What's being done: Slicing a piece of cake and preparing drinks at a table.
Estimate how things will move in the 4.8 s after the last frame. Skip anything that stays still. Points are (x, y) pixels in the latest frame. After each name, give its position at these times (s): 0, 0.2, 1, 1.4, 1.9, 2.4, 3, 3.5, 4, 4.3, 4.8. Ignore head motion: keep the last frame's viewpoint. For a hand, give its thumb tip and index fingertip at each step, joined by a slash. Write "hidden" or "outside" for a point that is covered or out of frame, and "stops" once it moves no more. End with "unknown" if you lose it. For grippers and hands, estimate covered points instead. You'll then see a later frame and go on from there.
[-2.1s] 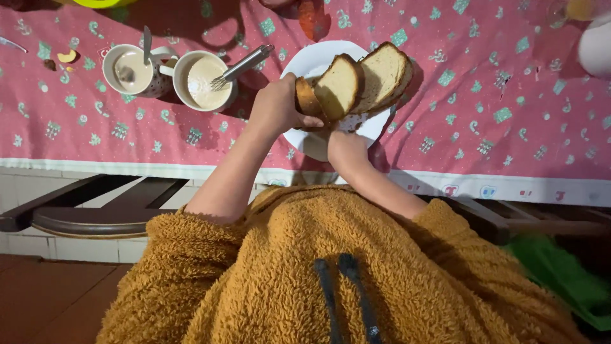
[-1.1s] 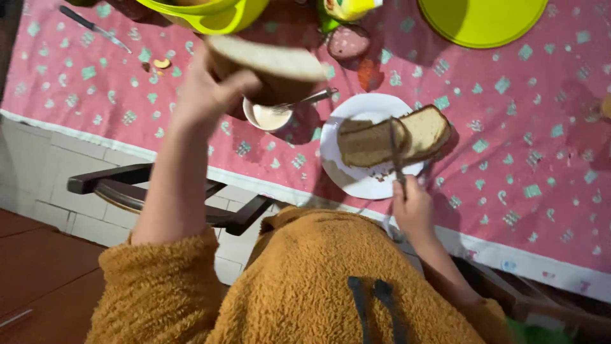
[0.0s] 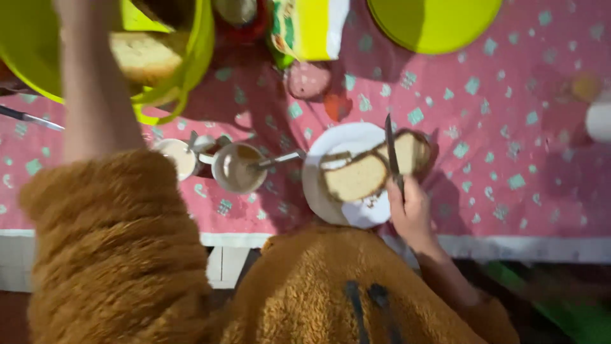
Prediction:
black-handled serrated knife: (392, 155) (437, 162) (453, 183) (487, 157) (455, 143) (438, 149) (427, 169) (443, 147) (430, 146) (442, 152) (433, 146)
slice of bread: (355, 179) (355, 179) (368, 181) (383, 153) (380, 159) (369, 162) (374, 166) (376, 163) (369, 162) (365, 164) (369, 150)
slice of bread: (409, 153) (409, 153) (409, 153) (409, 153) (389, 181) (373, 183) (376, 187) (393, 174) (383, 173) (381, 172) (387, 157)
right hand: (392, 184)/(394, 181) (416, 181)/(421, 176) (393, 166)/(397, 161) (441, 129)/(439, 130) (421, 138)/(411, 137) (411, 153)/(406, 152) (407, 179)/(401, 170) (412, 150)/(408, 141) (399, 148)/(392, 140) (411, 162)/(410, 158) (405, 163)/(409, 164)

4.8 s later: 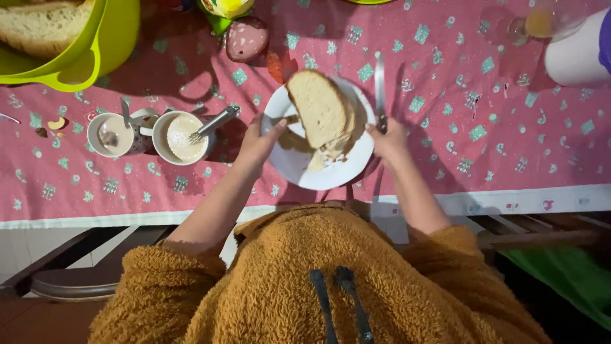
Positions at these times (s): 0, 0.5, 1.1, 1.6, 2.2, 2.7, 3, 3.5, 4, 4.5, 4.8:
black-handled serrated knife: (380, 96) (403, 12) outside outside outside (504, 27) (430, 50) (340, 77) stops
slice of bread: (318, 108) (345, 26) (349, 14) stops
slice of bread: (345, 118) (373, 38) (371, 29) stops
white plate: (318, 133) (340, 55) (348, 38) stops
round lime-green lid: hidden outside outside outside outside (392, 71) (334, 98) outside outside outside outside
left hand: (284, 121)/(267, 113) (300, 48)/(288, 43) (300, 99)/(295, 83) (302, 107)/(297, 95) (336, 133)/(335, 101) (347, 143)/(382, 121) (303, 141)/(338, 112) (197, 93)/(193, 59) outside outside outside
right hand: (367, 125)/(371, 126) (391, 46)/(393, 47) outside outside outside (424, 108)/(432, 83) (338, 88)/(345, 64) (295, 7)/outside outside outside outside

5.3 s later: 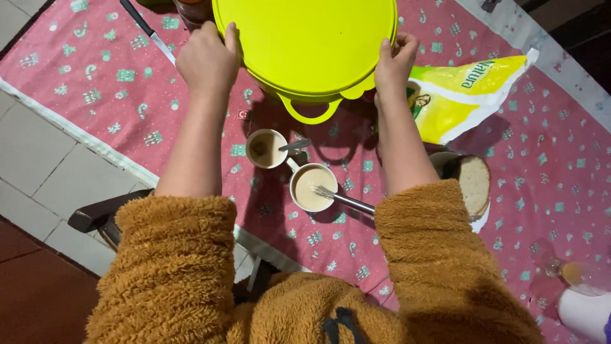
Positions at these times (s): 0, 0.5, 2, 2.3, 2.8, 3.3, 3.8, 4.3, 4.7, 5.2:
round lime-green lid: (305, 27) (311, 28) outside outside (596, 181) (554, 142) (597, 167) (597, 167) hidden hidden
lime-green plastic tub with handles: (305, 55) (310, 55) (564, 193) (570, 187) (529, 174) (499, 136) (526, 135) stops
left hand: (232, 25)/(217, 40) (241, 24)/outside (581, 115)/(561, 115) (581, 144)/(570, 129) (549, 136)/(545, 125) (513, 108)/(512, 97) (425, 257)/(421, 260) outside/(358, 342) (197, 339)/(185, 315) (166, 320)/(161, 315)
right hand: (388, 39)/(398, 35) (394, 30)/(399, 26) outside outside outside unknown

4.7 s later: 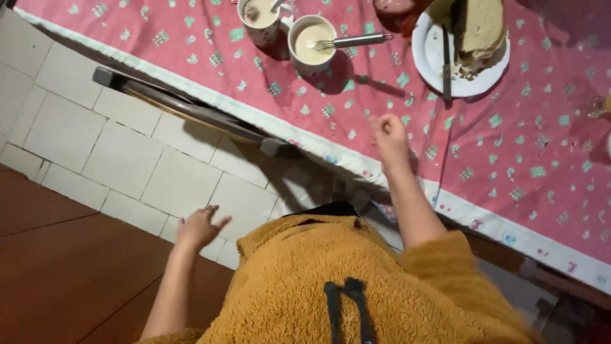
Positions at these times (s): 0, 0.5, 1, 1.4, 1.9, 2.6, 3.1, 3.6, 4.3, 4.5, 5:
small metal whisk: (351, 41) (351, 41) (351, 41) (350, 34) (338, 27) (344, 25) (334, 23) (352, 6) (338, 48) (334, 74) (332, 84)
dark wooden chair: (191, 113) (191, 113) (191, 116) (191, 122) stops
left hand: (234, 223)/(221, 210) (188, 134)/(181, 123) (212, 88)/(207, 79) (211, 87)/(208, 86) (213, 90)/(208, 90) stops
right hand: (373, 119)/(378, 123) (300, 78)/(328, 23) (302, 77)/(330, 35) (356, 21)/(362, 13) (339, 25)/(341, 21) (343, 22)/(348, 18) (331, 22)/(333, 19) (358, 3)/outside (346, 65)/(348, 54) (342, 100)/(338, 86) (340, 117)/(335, 101)

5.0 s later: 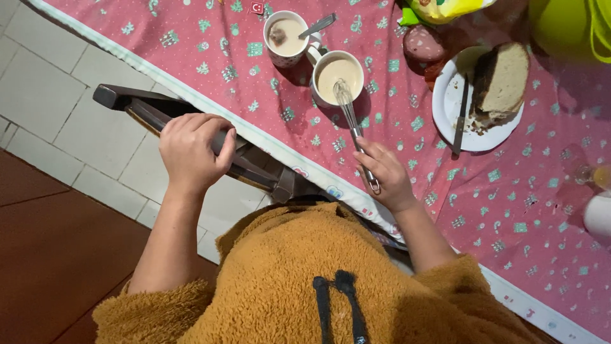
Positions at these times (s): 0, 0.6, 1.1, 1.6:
small metal whisk: (356, 134) (369, 125) (321, 106) (78, 163)
dark wooden chair: (194, 141) (195, 137) (205, 130) (205, 130)
left hand: (231, 130)/(226, 129) (232, 130)/(228, 130) (316, 173)/(316, 144) (127, 188)/(144, 167)
right hand: (358, 166)/(356, 152) (373, 155)/(375, 144) (384, 118)/(370, 116) (190, 185)/(181, 172)

